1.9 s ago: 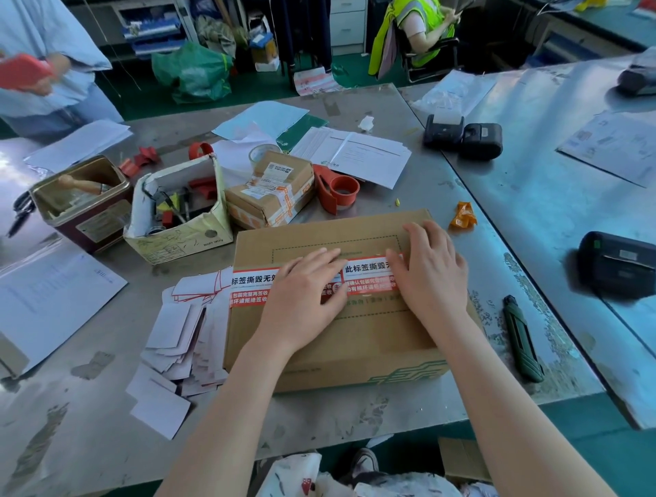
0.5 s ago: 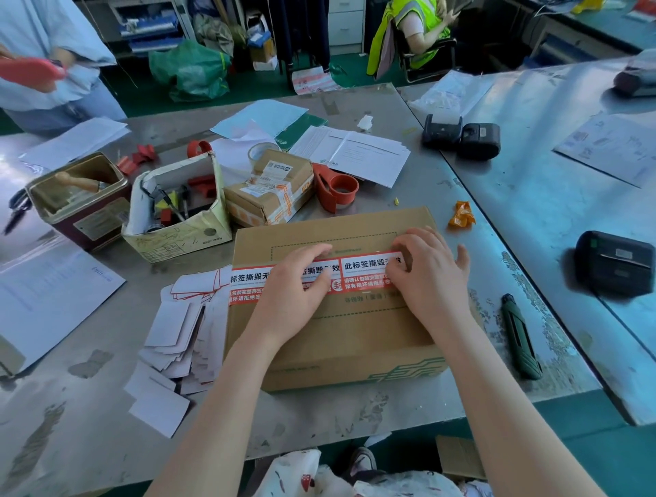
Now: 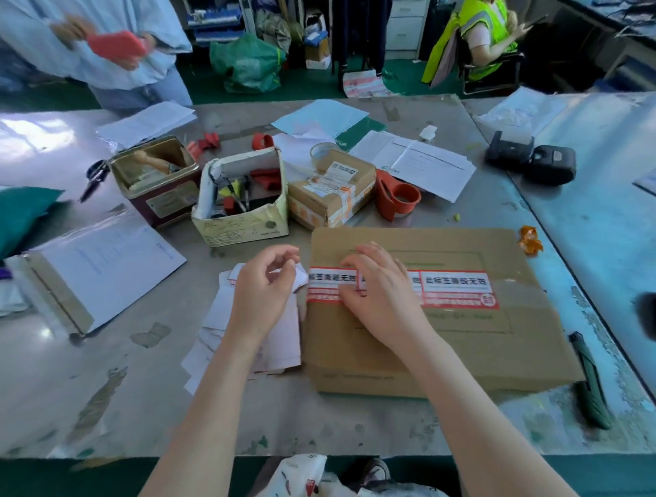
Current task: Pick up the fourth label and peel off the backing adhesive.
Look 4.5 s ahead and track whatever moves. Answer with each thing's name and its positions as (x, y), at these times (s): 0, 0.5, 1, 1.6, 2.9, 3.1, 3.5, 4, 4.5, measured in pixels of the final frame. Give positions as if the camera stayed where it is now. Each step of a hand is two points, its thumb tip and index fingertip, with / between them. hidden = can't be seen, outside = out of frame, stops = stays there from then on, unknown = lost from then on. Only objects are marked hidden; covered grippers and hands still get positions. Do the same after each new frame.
seal label with white backing: (219, 309) (219, 309) (219, 309) (222, 303) (215, 300) (215, 300) (219, 300) (227, 321) (218, 335)
left hand: (289, 260)/(301, 249) (192, 285)/(206, 279) (200, 306)/(209, 298) (217, 307)/(210, 301) (215, 295)/(212, 300) (215, 296)/(209, 298) (208, 308)/(202, 306) (210, 322)/(221, 320) (197, 297)/(210, 300)
right hand: (343, 281)/(342, 257) (217, 291)/(215, 279) (226, 308)/(227, 300) (232, 314)/(233, 307) (233, 298)/(236, 291) (234, 300)/(237, 295) (244, 302)/(244, 302) (253, 305)/(242, 311) (250, 300)/(237, 290)

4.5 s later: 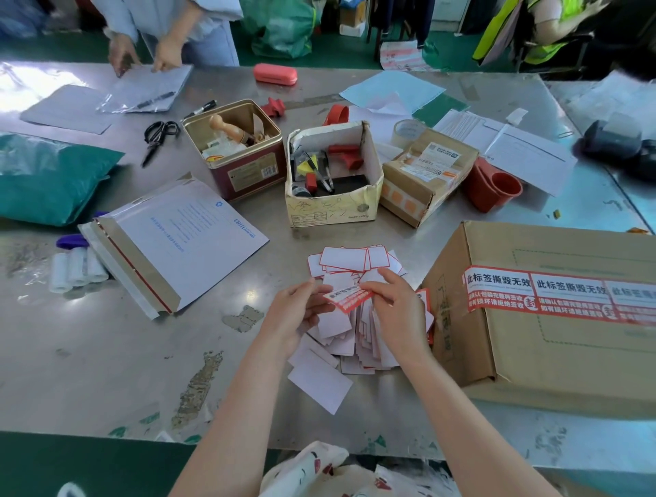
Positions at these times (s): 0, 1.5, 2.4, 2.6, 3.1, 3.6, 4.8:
red and white seal label: (350, 297) (368, 305) (370, 304) (370, 303) (371, 304) (370, 305) (348, 298)
left hand: (319, 286)/(334, 290) (336, 317)/(342, 304) (342, 314)/(345, 299) (344, 314)/(347, 298) (346, 314)/(350, 296) (349, 312)/(355, 293) (350, 300)/(348, 278)
right hand: (376, 294)/(360, 282) (390, 292)/(387, 275) (392, 290)/(389, 274) (391, 291)/(389, 276) (391, 291)/(388, 276) (388, 293)/(384, 277) (354, 298)/(350, 294)

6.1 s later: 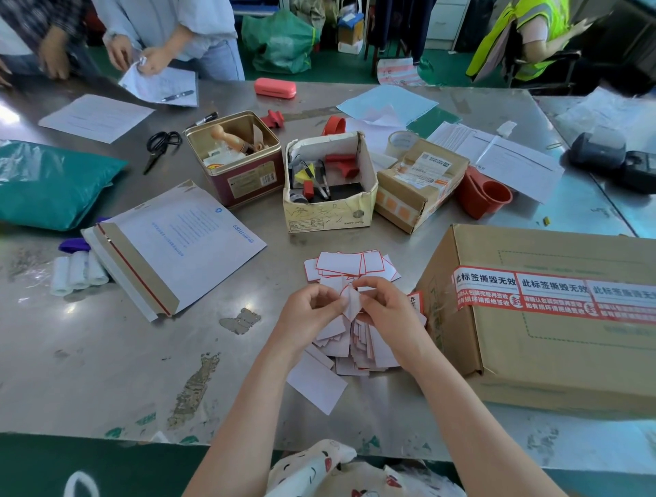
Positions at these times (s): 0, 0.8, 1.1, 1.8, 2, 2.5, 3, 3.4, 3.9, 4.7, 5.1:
red and white seal label: (351, 302) (343, 293) (339, 301) (337, 306) (339, 307) (340, 306) (349, 293) (337, 303) (342, 279) (380, 241) (371, 249)
white label backing paper: hidden (340, 295) (336, 297) (333, 301) (332, 299) (331, 294) (319, 298) (329, 281) (321, 280) (334, 259) (341, 267)
left hand: (347, 298)/(342, 300) (325, 289)/(329, 279) (321, 288)/(328, 279) (321, 294)/(327, 286) (319, 294)/(326, 285) (316, 288)/(320, 280) (308, 286)/(314, 279) (321, 280)/(327, 274) (306, 272)/(311, 265) (316, 249)/(322, 240) (322, 234)/(330, 230)
right hand: (363, 296)/(350, 285) (367, 296)/(352, 275) (359, 298)/(341, 278) (356, 300)/(346, 293) (353, 298)/(345, 293) (352, 291)/(346, 285) (368, 279)/(356, 268) (350, 289)/(344, 284) (360, 266)/(355, 260) (396, 236)/(397, 228) (385, 228)/(381, 221)

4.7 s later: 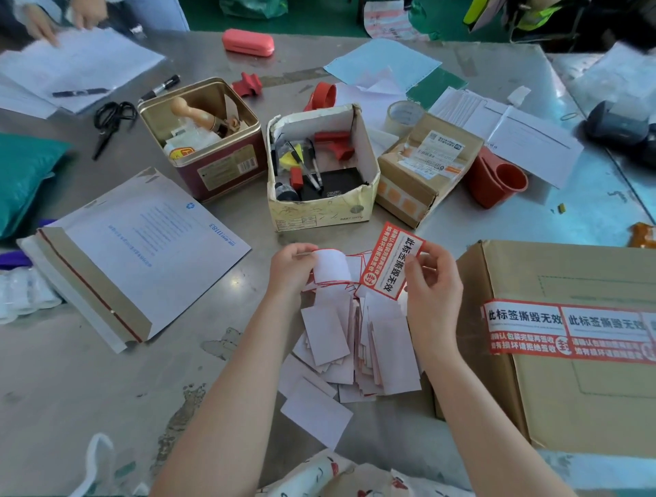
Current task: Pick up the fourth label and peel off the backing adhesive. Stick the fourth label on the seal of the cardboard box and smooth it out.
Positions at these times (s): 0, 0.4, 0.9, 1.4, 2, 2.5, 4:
red and white seal label: (392, 260) (383, 274) (408, 279) (563, 277) outside outside outside
left hand: (311, 260)/(318, 249) (318, 243)/(326, 236) (416, 227)/(420, 231) (567, 221)/(566, 229) outside outside outside
right hand: (411, 254)/(413, 244) (399, 247)/(396, 240) (421, 239)/(415, 237) (585, 256)/(589, 244) outside outside outside

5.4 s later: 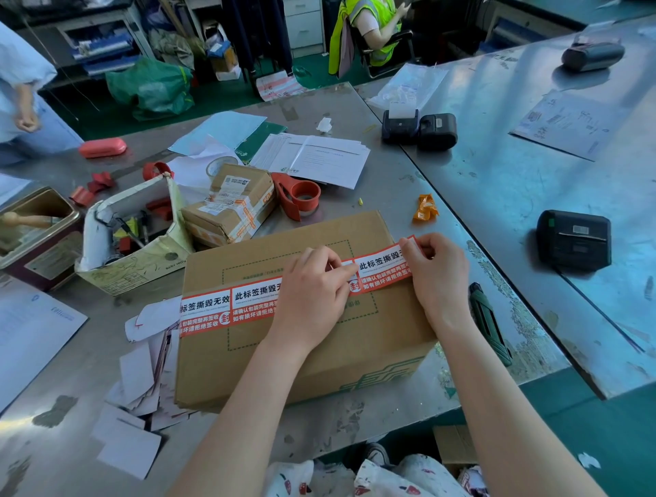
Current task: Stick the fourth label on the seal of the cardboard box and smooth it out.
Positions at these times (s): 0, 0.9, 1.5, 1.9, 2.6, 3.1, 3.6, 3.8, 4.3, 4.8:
left hand: (341, 278)/(349, 268) (339, 287)/(348, 283) (390, 292)/(386, 266) (390, 293)/(390, 271) (381, 287)/(389, 277) (380, 286)/(388, 277) (378, 287)/(388, 278) (380, 286)/(388, 277) (379, 285)/(389, 275) (326, 258)/(322, 237)
right hand: (407, 232)/(405, 247) (407, 235)/(405, 250) (408, 240)/(402, 255) (411, 243)/(405, 265) (406, 246)/(402, 269) (406, 248)/(398, 267) (404, 247)/(398, 271) (402, 245)/(399, 273) (405, 262)/(397, 268) (395, 254)/(388, 256)

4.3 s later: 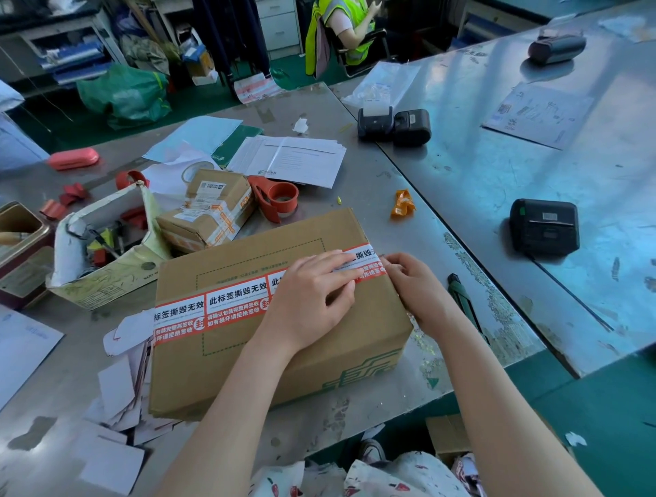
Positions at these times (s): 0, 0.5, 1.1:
red and white seal label: (363, 263) (352, 265) (325, 258)
left hand: (351, 281)/(362, 271) (299, 258)/(294, 237) (180, 290)/(129, 280)
right hand: (377, 257)/(372, 264) (367, 250)/(361, 253) (312, 255)/(333, 246)

